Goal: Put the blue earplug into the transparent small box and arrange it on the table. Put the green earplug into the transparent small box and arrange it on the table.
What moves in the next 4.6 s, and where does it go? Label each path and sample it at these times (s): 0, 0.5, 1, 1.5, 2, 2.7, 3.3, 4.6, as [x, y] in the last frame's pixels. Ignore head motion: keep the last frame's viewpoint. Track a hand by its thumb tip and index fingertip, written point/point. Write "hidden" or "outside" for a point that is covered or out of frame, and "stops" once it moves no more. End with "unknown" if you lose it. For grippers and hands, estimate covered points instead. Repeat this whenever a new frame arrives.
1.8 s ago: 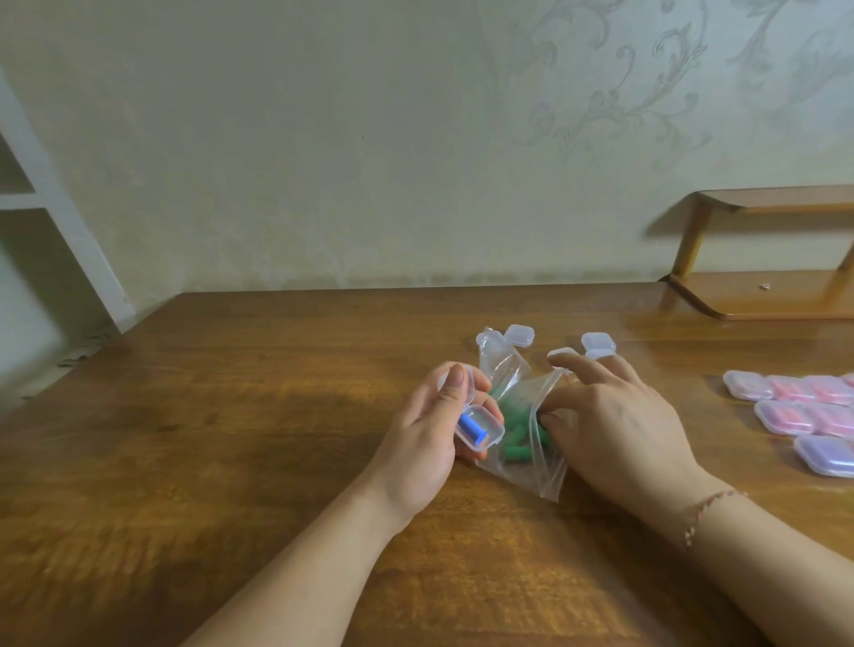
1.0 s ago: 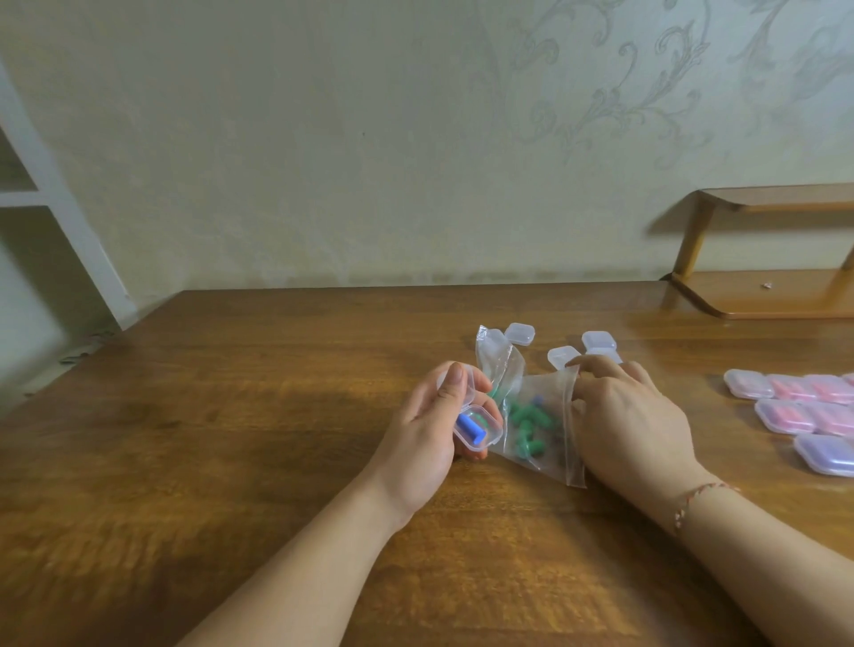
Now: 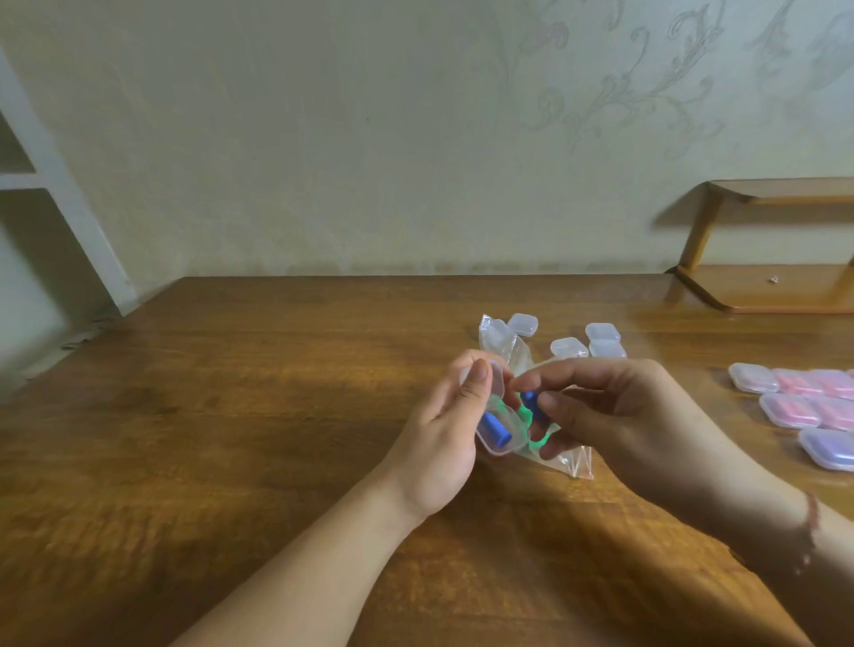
transparent small box: [499, 424] [501, 414] [500, 414] [527, 414] [784, 450] outside outside outside
transparent small box: [607, 351] [607, 351] [607, 351] [607, 351] [607, 351] [607, 351] [607, 350] [561, 372]
blue earplug: [535, 407] [514, 403] [512, 416] hidden hidden hidden hidden hidden
left hand: [483, 357]/[518, 381] [491, 363]/[521, 366] [476, 359]/[514, 375] [528, 398]/[526, 353] [841, 481]/[781, 427] outside [493, 361]/[486, 334] [572, 362]/[591, 351]
right hand: [538, 398]/[513, 395] [519, 414]/[515, 410] [524, 420]/[511, 396] [531, 443]/[517, 394] [817, 487]/[797, 451] outside [595, 343]/[612, 324] [606, 381]/[599, 352]

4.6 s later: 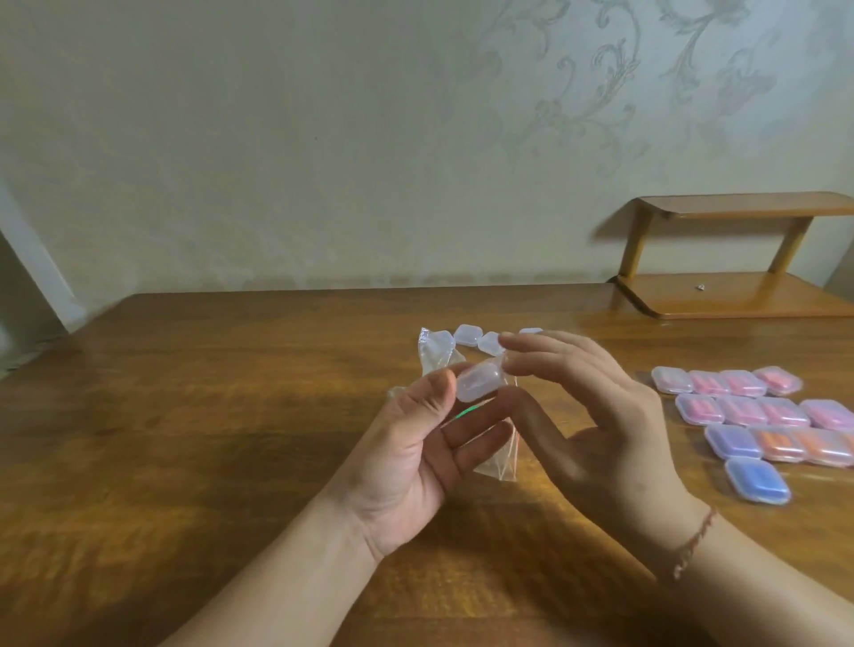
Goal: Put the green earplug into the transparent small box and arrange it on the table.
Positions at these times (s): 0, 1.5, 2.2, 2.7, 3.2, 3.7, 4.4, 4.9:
transparent small box: [480, 382] [382, 385] [399, 397] [469, 451] [431, 418] [408, 408] [456, 439] [451, 433]
clear zip bag of earplugs: [460, 407] [460, 407] [461, 414] [444, 394] [444, 394] [460, 415] [442, 394] [442, 394]
green earplug: hidden hidden hidden [467, 452] [424, 429] [399, 418] [442, 452] [441, 442]
left hand: [469, 373]/[500, 361] [395, 353]/[410, 349] [400, 360]/[423, 370] [471, 396]/[505, 411] [432, 370]/[467, 388] [404, 362]/[436, 377] [453, 384]/[493, 411] [448, 377]/[489, 402]
right hand: [509, 389]/[505, 362] [503, 420]/[495, 418] [456, 447]/[469, 435] [490, 418]/[466, 417] [520, 367]/[511, 364] [467, 409]/[470, 404] [485, 423]/[449, 428] [457, 448]/[461, 442]

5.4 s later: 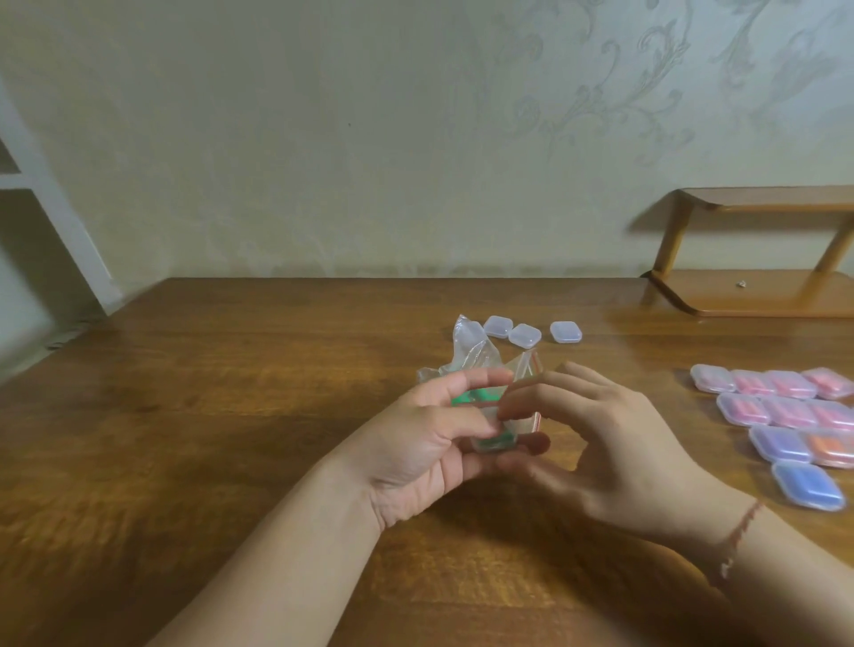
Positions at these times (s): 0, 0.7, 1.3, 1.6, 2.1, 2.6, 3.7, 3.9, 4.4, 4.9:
transparent small box: [495, 430] [707, 427] [849, 483] stops
transparent small box: [566, 332] [566, 332] [566, 332] [566, 332] [566, 332] [566, 332] [519, 384] [524, 392] [517, 396] [516, 399]
clear zip bag of earplugs: [480, 374] [480, 374] [480, 374] [480, 374] [486, 406] [495, 402] [469, 365] stops
left hand: [513, 431]/[528, 380] [746, 475]/[721, 381] outside [562, 402]/[570, 393] [454, 398]/[475, 387] [486, 390]/[490, 374] [496, 365]/[540, 379] [507, 376]/[537, 373] [502, 384]/[532, 381] [504, 389]/[536, 378]
right hand: [499, 463]/[497, 420] [767, 473]/[749, 427] outside [582, 393]/[567, 392] [494, 408]/[477, 400] [507, 422]/[499, 412] [531, 410]/[514, 357] [535, 404]/[545, 394] [534, 399]/[539, 403] [533, 396]/[538, 407]

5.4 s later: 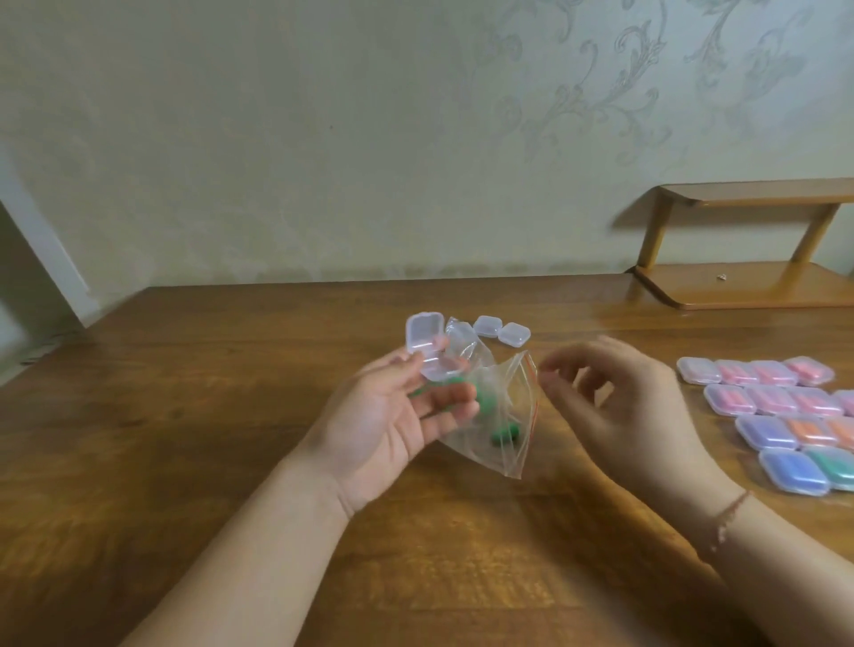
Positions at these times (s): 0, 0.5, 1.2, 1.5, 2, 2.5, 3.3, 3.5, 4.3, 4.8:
transparent small box: [431, 350] [433, 369] [443, 368] [407, 351] [419, 357] [440, 369] [464, 397] [489, 418] outside [853, 467]
green earplug: [506, 435] [529, 389] [443, 383] [406, 366] [414, 372] [434, 383] hidden hidden hidden hidden
left hand: [431, 351]/[459, 337] [424, 349]/[456, 357] [436, 351]/[466, 355] [398, 332]/[426, 337] [404, 338]/[437, 344] [426, 348]/[457, 353] [466, 381]/[485, 371] [502, 416]/[499, 369] outside outside
right hand: [543, 376]/[538, 373] [531, 395]/[527, 386] [524, 371]/[528, 376] [507, 394]/[494, 377] [498, 390]/[491, 387] [516, 370]/[523, 373] [511, 383]/[503, 349] [491, 449]/[485, 395] outside outside

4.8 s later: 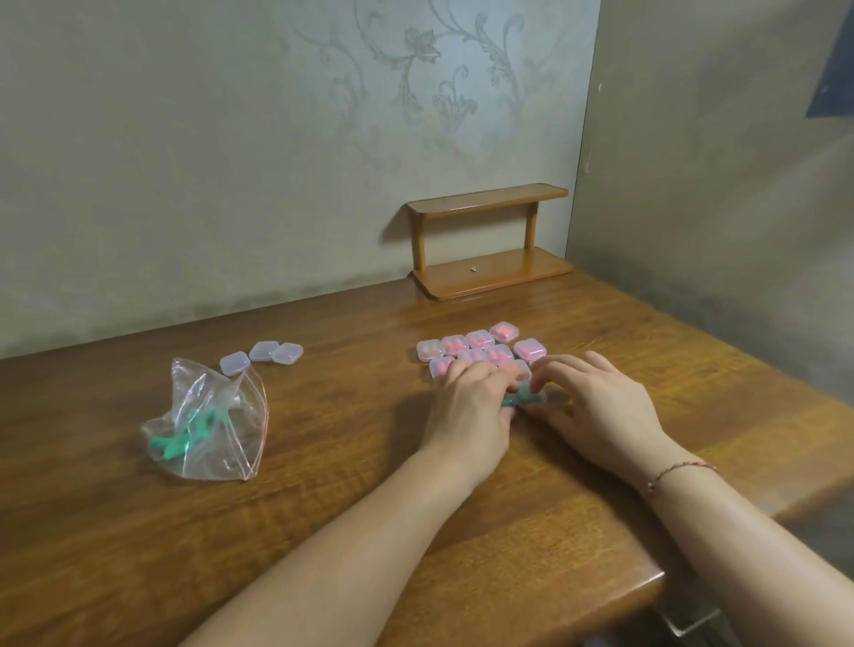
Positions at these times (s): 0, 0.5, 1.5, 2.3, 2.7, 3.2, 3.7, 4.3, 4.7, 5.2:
transparent small box: [287, 354] [287, 354] [236, 415] [239, 415] [146, 387] [220, 385] [208, 393] [238, 409] [227, 404] [203, 397]
clear zip bag of earplugs: [209, 427] [209, 427] [209, 427] [209, 427] [209, 427] [205, 457] [222, 451] [141, 466] stops
green earplug: hidden hidden hidden hidden hidden hidden hidden [189, 409] [165, 413] [173, 400]
left hand: [513, 399]/[521, 369] [368, 379]/[357, 386] [145, 389]/[202, 398] [168, 414]/[208, 399] [88, 381]/[123, 363] [156, 380]/[185, 356] [150, 387]/[183, 370] [170, 400]/[205, 384] [161, 405]/[198, 384] [133, 394]/[188, 374]
right hand: [526, 410]/[535, 393] [399, 398]/[399, 373] [164, 436]/[178, 399] [178, 409]/[199, 414] [256, 427]/[243, 427] [235, 491]/[256, 479] [247, 416]/[265, 424] [201, 407]/[172, 402] [160, 420]/[173, 412] [255, 389]/[261, 399]

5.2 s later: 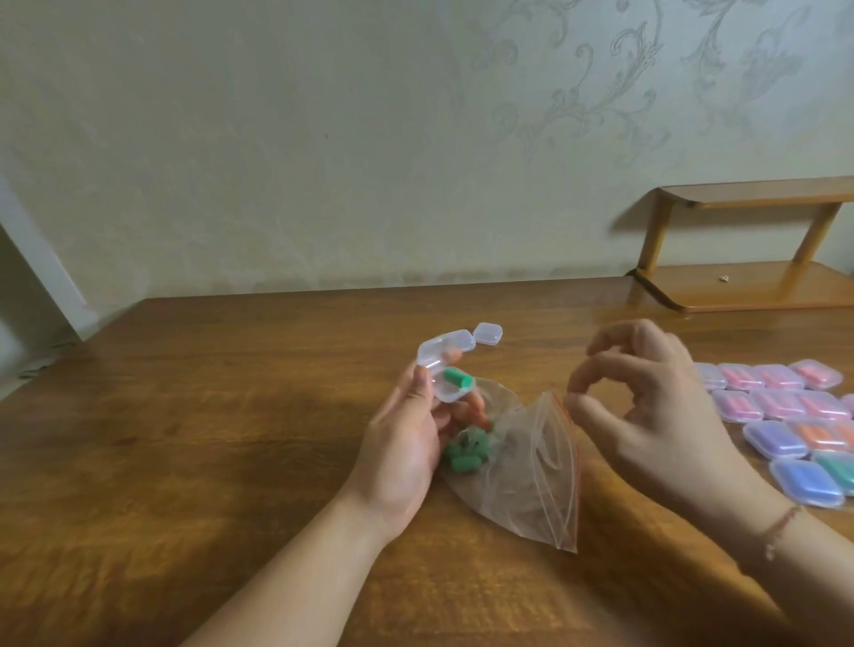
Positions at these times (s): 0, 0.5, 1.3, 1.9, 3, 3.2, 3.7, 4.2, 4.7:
transparent small box: [446, 374] [435, 370] [448, 378] [489, 395] [505, 408] [509, 415] [508, 412] [558, 431] outside
clear zip bag of earplugs: [514, 464] [505, 462] [521, 453] [528, 478] stops
green earplug: [458, 379] [449, 375] [458, 382] [491, 407] [502, 417] [504, 426] hidden hidden hidden
green earplug: hidden hidden [523, 444] [586, 369] [519, 410] [522, 419] hidden hidden hidden
left hand: [427, 365]/[470, 353] [420, 362]/[458, 349] [429, 373]/[470, 362] [497, 416]/[494, 372] [506, 410]/[519, 380] [493, 414]/[526, 393] [499, 412]/[517, 399] [570, 469]/[557, 412] [739, 484]/[723, 440]
right hand: [561, 391]/[564, 404] [485, 459]/[488, 436] [528, 457]/[519, 437] [585, 382]/[592, 369] [533, 401]/[522, 387] [527, 450]/[508, 354] [515, 424]/[514, 396] [562, 445]/[552, 410] outside

